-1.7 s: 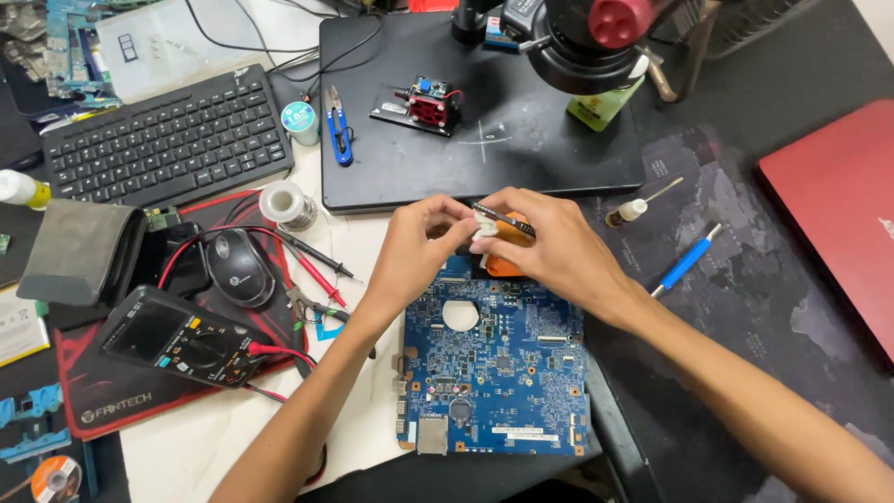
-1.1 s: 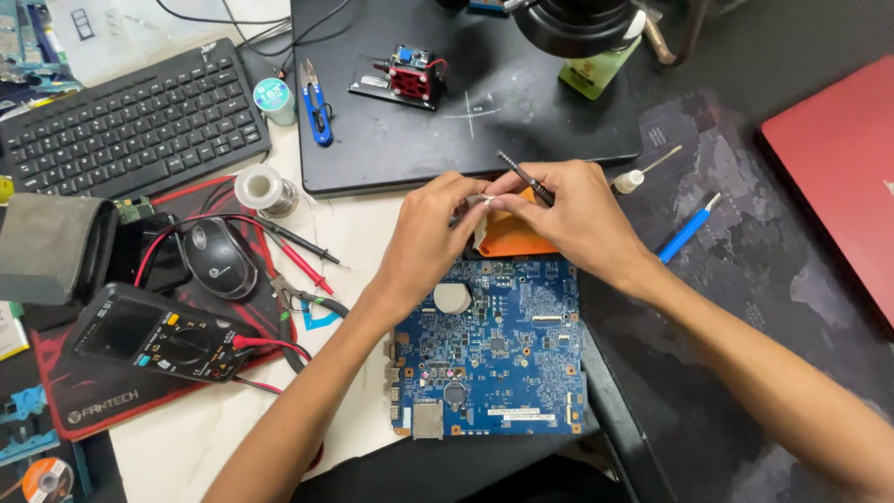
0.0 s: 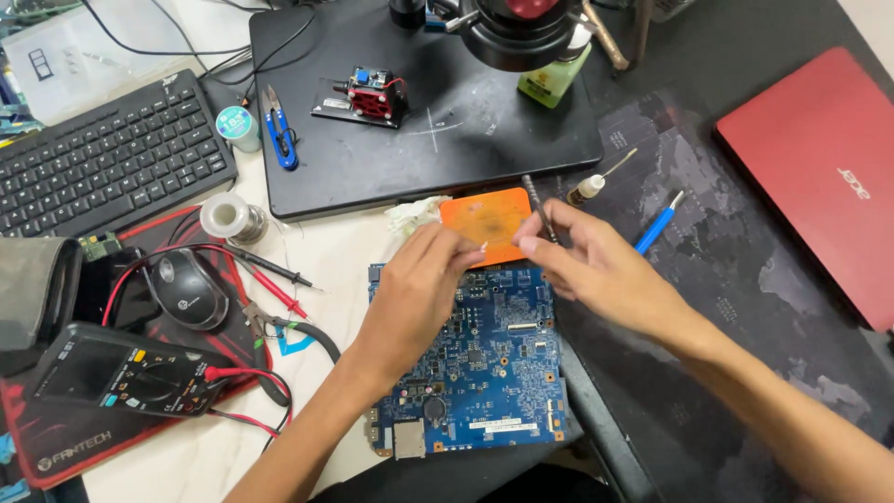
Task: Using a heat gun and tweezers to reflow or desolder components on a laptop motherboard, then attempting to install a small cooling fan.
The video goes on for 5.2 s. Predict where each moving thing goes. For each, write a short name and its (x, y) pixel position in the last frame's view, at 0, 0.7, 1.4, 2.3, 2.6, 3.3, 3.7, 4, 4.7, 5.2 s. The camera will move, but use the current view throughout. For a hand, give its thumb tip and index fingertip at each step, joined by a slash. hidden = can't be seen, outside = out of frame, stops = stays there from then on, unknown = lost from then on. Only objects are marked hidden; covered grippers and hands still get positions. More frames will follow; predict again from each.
metal tweezers: (539, 212) (578, 273) (553, 286) (537, 288) (543, 275) (630, 33) (629, 36) stops
small tissue wad: (482, 247) (457, 266) hidden (479, 281) (483, 267) (579, 29) (578, 31) (575, 36) stops
left hand: (476, 261)/(472, 252) (461, 271)/(466, 255) (456, 268)/(457, 273) (468, 281)/(479, 284) (466, 268)/(483, 251) (440, 237)/(472, 239) (439, 235)/(470, 243) (437, 233)/(471, 244) (454, 223)/(477, 225) (574, 113)/(523, 55)
right hand: (525, 245)/(520, 249) (612, 288)/(600, 273) (569, 304)/(553, 273) (575, 324)/(518, 272) (595, 297)/(542, 257) (653, 42)/(629, 24) (652, 45)/(627, 27) (654, 43)/(629, 18) (654, 44)/(629, 22) (648, 50)/(628, 31)

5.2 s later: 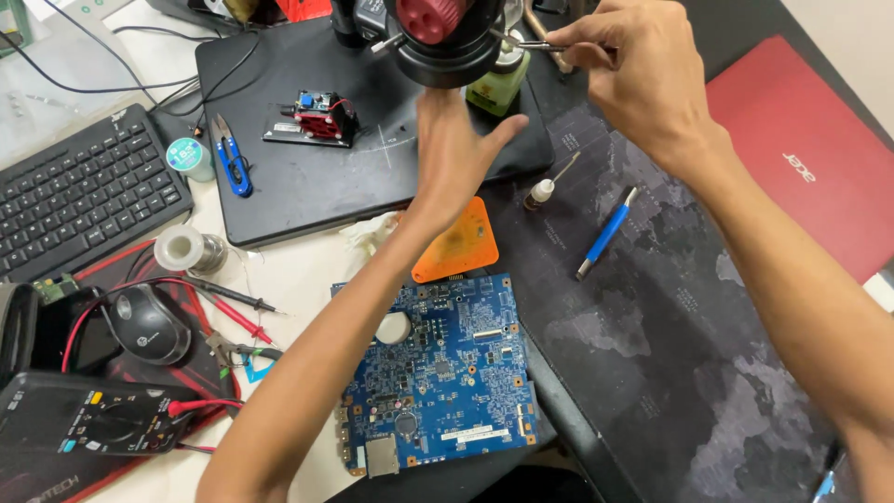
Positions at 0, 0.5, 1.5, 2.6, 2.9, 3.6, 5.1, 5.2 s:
metal tweezers: (562, 46) (549, 84) (547, 103) (459, 326) (459, 333) (469, 322) (474, 295) (472, 308)
small tissue wad: (508, 45) (490, 84) (481, 100) (411, 334) (411, 341) (421, 330) (426, 301) (424, 315)
green pump dispenser bottle: (499, 84) (491, 107) (469, 133) stops
left hand: (521, 119)/(465, 64) (510, 120)/(478, 73) (443, 197)/(383, 132) (326, 331)/(313, 302) stops
right hand: (584, 55)/(562, 37) (566, 90)/(543, 69) (568, 110)/(541, 85) (490, 337)/(449, 319) (496, 344)/(450, 324) (505, 337)/(462, 321) (501, 308)/(464, 292) (506, 318)/(462, 299)

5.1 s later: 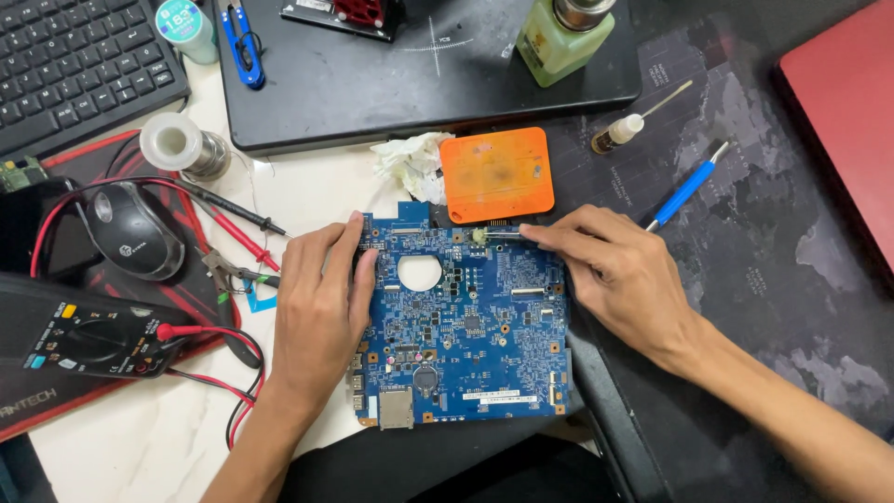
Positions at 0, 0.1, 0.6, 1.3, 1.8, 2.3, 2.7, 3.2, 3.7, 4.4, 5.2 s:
metal tweezers: (535, 236) (530, 250) (542, 242) (522, 242) (531, 232) (543, 251) (506, 271) (509, 277) (518, 277) (516, 277) (514, 271)
small tissue wad: (479, 236) (475, 252) (488, 240) (467, 242) (478, 235) (488, 252) (451, 274) (454, 283) (463, 284) (460, 283) (461, 275)
left hand: (372, 256)/(358, 216) (373, 256)/(357, 217) (375, 257)/(359, 218) (376, 259)/(356, 216) (378, 260)/(357, 217) (378, 259)/(358, 216) (380, 259)/(357, 216) (381, 258)/(358, 215) (376, 244)/(356, 210) (290, 7)/outside (337, 51)/outside
right hand: (561, 254)/(526, 231) (565, 266)/(522, 239) (571, 256)/(537, 234) (554, 257)/(515, 230) (564, 249)/(525, 225) (574, 268)/(540, 248) (548, 288)/(502, 259) (549, 292)/(503, 266) (549, 287)/(512, 269) (545, 295)/(503, 270) (549, 286)/(508, 261)

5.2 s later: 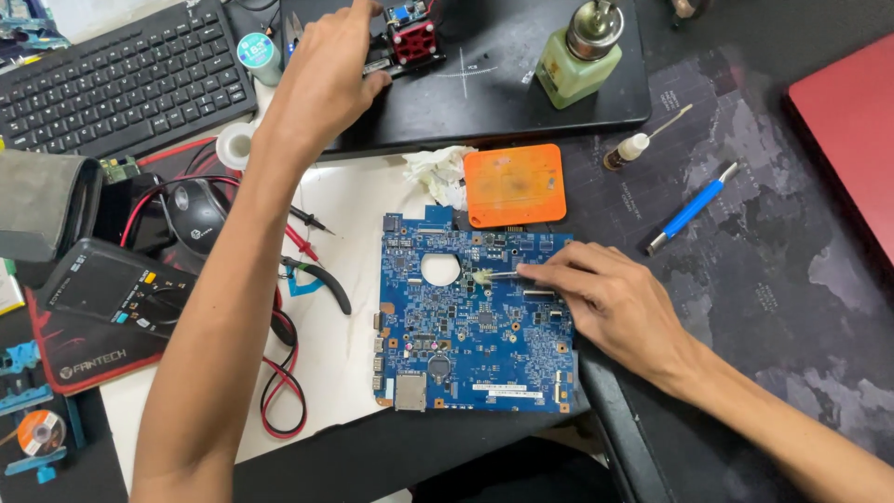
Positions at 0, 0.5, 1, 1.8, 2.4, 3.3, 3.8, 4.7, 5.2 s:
metal tweezers: (532, 275) (525, 270) (527, 261) (615, 238) (628, 247) (609, 259) (557, 252) (552, 241) (569, 243)
small tissue wad: (482, 277) (475, 273) (477, 263) (562, 231) (574, 238) (557, 251) hidden hidden hidden
small red fan module on black base: (411, 42) (418, 77) (418, 84) (480, 287) (493, 281) (493, 229) (484, 225) (479, 217) (488, 228)
left hand: (386, 80)/(372, 14) (390, 117)/(379, 35) (395, 128)/(377, 53) (444, 328)/(434, 283) (454, 321)/(449, 298) (446, 265)/(448, 249) (437, 260)/(434, 245) (433, 252)/(432, 244) (442, 263)/(441, 250)
right hand: (565, 292)/(526, 265) (552, 284)/(515, 261) (554, 280)/(519, 257) (637, 255)/(615, 227) (647, 264)/(630, 235) (624, 274)/(606, 247) (571, 262)/(552, 241) (572, 261)/(546, 238) (593, 260)/(569, 237)

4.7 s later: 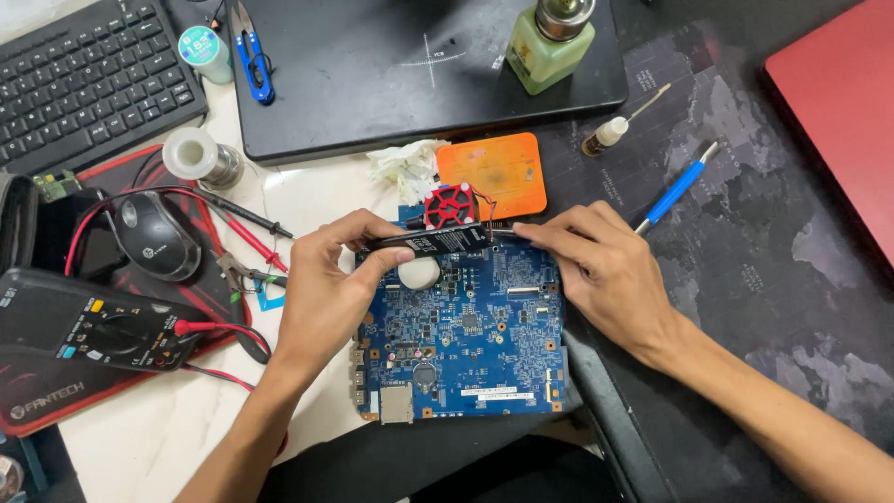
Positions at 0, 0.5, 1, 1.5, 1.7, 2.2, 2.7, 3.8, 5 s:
metal tweezers: (527, 232) (545, 233) (611, 230) (611, 234) stops
small red fan module on black base: (448, 212) (458, 224) (478, 241) stops
left hand: (404, 253)/(402, 244) (414, 264)/(411, 250) (428, 277)/(432, 265) (429, 273)/(433, 263) (430, 272)/(434, 262) (429, 273)/(431, 261) (428, 272)/(426, 259) (442, 279)/(425, 250) (445, 277)/(427, 258)
right hand: (549, 251)/(520, 230) (569, 249)/(543, 226) (623, 248)/(613, 216) (614, 253)/(609, 220) (610, 255)/(607, 223) (607, 257)/(613, 214) (604, 259)/(610, 218) stops

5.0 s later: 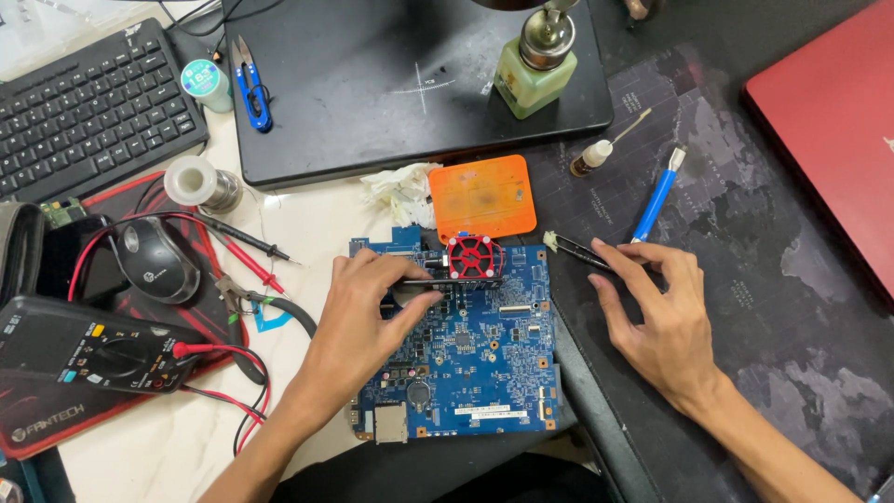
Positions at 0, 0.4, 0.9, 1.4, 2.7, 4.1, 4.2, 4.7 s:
small red fan module on black base: (469, 260) (470, 259) (469, 259) (452, 296) (452, 297) (476, 269) stops
left hand: (438, 300)/(421, 281) (433, 300)/(421, 283) (429, 296)/(425, 279) (402, 322)/(399, 310) (424, 339)/(412, 315) (445, 305)/(436, 286) stops

